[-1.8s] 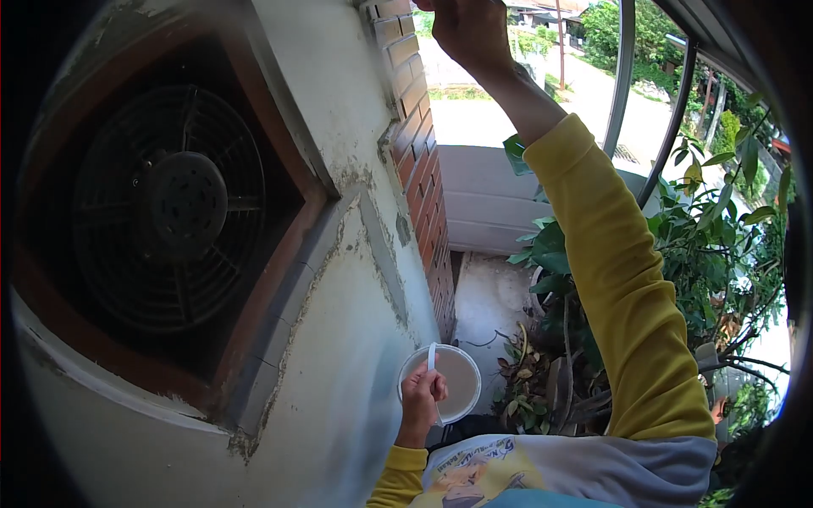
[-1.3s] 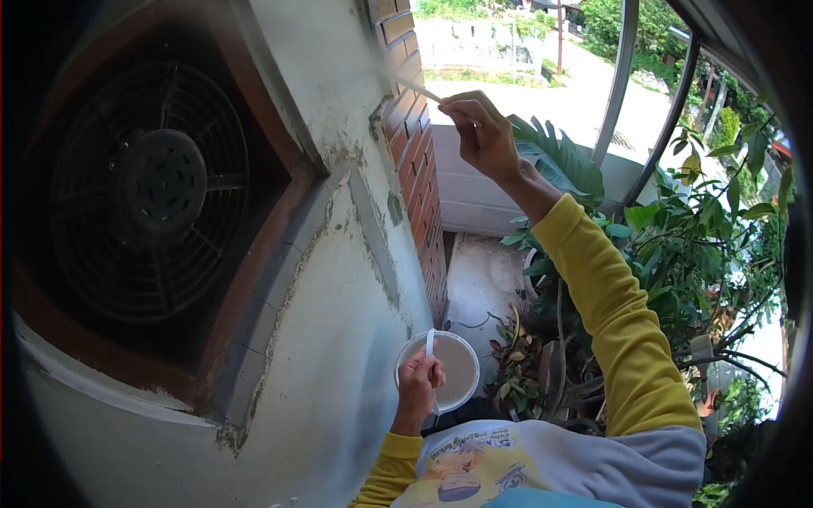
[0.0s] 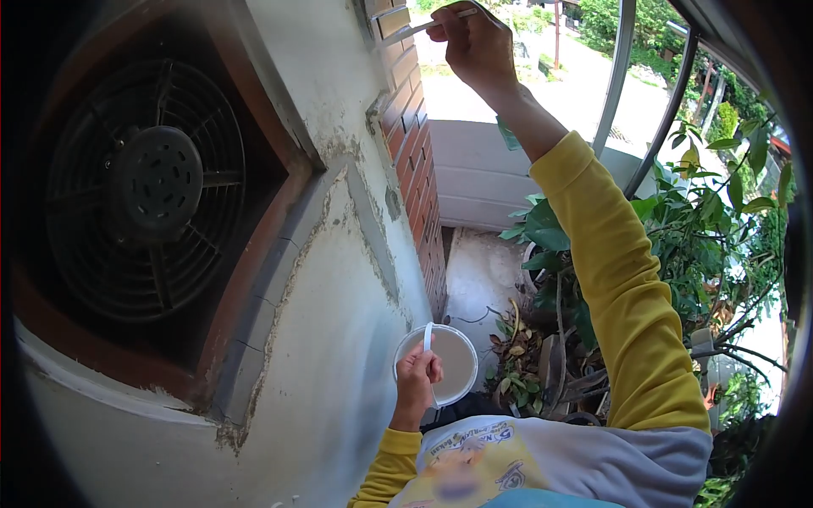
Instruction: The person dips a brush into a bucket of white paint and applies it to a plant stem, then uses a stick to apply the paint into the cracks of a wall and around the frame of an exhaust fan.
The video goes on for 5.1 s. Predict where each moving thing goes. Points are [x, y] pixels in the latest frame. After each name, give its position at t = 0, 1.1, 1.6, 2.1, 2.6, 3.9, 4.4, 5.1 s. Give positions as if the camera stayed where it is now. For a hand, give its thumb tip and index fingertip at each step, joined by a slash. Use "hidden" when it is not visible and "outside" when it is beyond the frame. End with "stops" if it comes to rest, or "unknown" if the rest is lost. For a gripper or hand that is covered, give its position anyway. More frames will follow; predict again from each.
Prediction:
thin long-handled paintbrush: [429, 24] hidden [415, 68] outside outside outside outside [412, 56]
right hand: [443, 15]/[441, 19] outside [440, 91]/[440, 85] outside [426, 19]/[420, 6] outside outside [443, 95]/[435, 81]

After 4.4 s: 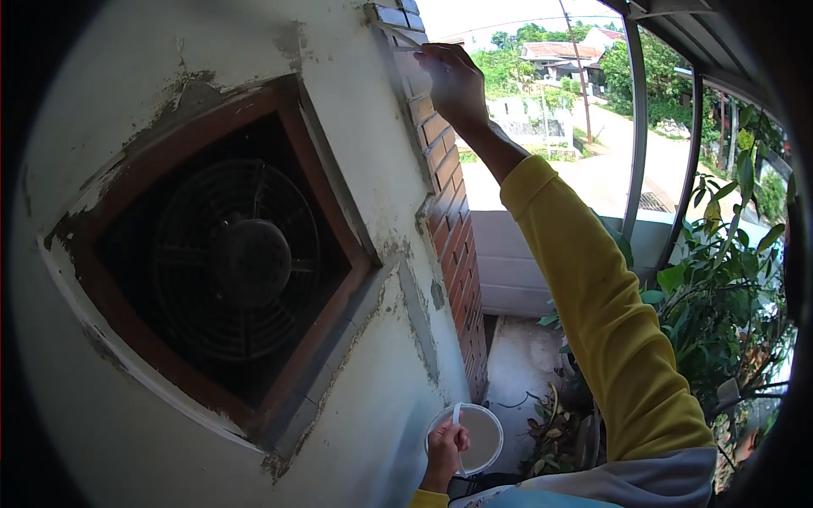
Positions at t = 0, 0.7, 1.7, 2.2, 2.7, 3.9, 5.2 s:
thin long-handled paintbrush: [412, 50] [450, 174] [451, 134] [471, 219] [462, 211] [475, 233] [493, 418]
left hand: [457, 424]/[463, 410] [457, 427]/[463, 413] [458, 424]/[465, 411] [457, 425]/[463, 410] [457, 423]/[463, 410] [458, 420]/[463, 406] [446, 410]/[458, 399]
right hand: [429, 59]/[425, 53] [476, 207]/[469, 196] [477, 143]/[472, 144] [491, 229]/[487, 226] [479, 202]/[474, 206] [496, 233]/[491, 232] [501, 422]/[499, 421]

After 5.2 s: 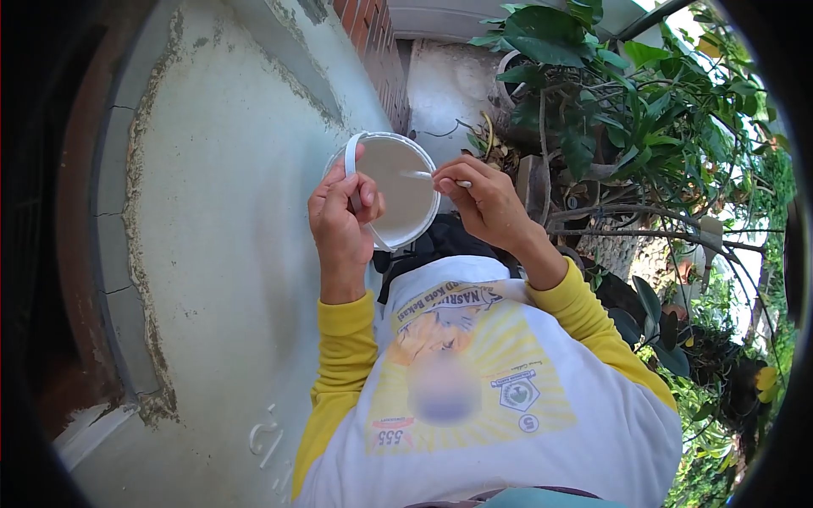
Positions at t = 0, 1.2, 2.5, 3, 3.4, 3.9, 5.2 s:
small white paint bucket: [382, 190] [364, 195] [359, 211] stops
thin long-handled paintbrush: [433, 177] outside hidden hidden hidden hidden hidden
left hand: [348, 175]/[365, 150] [341, 183]/[350, 154] [335, 197]/[341, 166] unknown
right hand: [447, 183]/[443, 181] [665, 68]/[640, 42] unknown

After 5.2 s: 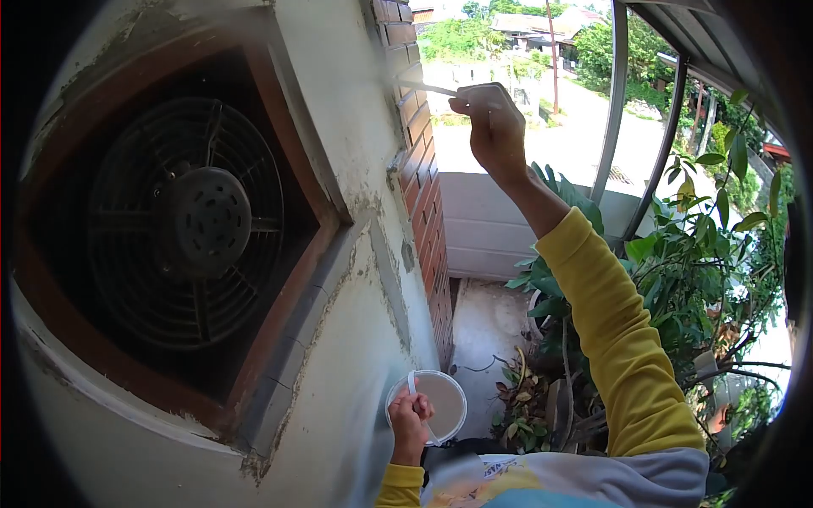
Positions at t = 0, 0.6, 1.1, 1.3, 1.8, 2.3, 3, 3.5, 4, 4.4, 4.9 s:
thin long-handled paintbrush: [446, 91] outside [428, 46] outside outside outside outside outside outside outside [424, 14]
right hand: [473, 95]/[467, 96] outside [456, 54]/[449, 54] outside outside outside outside outside [446, 4]/[441, 4] outside [448, 20]/[442, 19]

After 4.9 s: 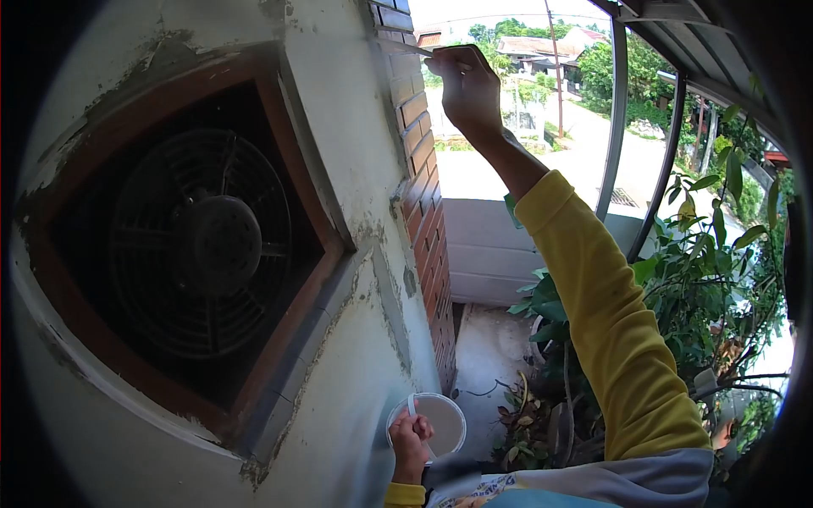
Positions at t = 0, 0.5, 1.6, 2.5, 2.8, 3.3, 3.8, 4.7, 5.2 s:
thin long-handled paintbrush: [422, 52] [424, 43] [418, 77] [415, 58] [439, 152] [434, 105] [442, 170] [449, 159] [452, 152]
right hand: [444, 58]/[439, 57] [451, 56]/[442, 52] [437, 88]/[434, 83] [435, 71]/[432, 67] [458, 172]/[454, 168] [448, 94]/[446, 95] [460, 189]/[458, 186] [467, 54]/[459, 59] [478, 156]/[473, 154]

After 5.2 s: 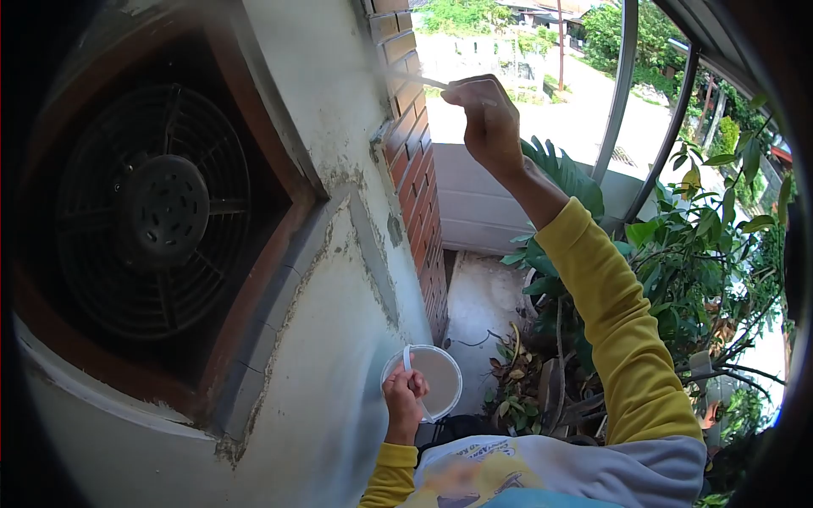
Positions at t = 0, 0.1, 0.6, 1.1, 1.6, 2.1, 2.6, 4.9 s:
thin long-handled paintbrush: [436, 84] [441, 71] [436, 63] [437, 63] [434, 47] outside outside outside
right hand: [467, 89]/[461, 86] [471, 80]/[465, 77] [463, 72]/[457, 69] [465, 70]/[461, 66] [470, 58]/[463, 54] outside outside unknown

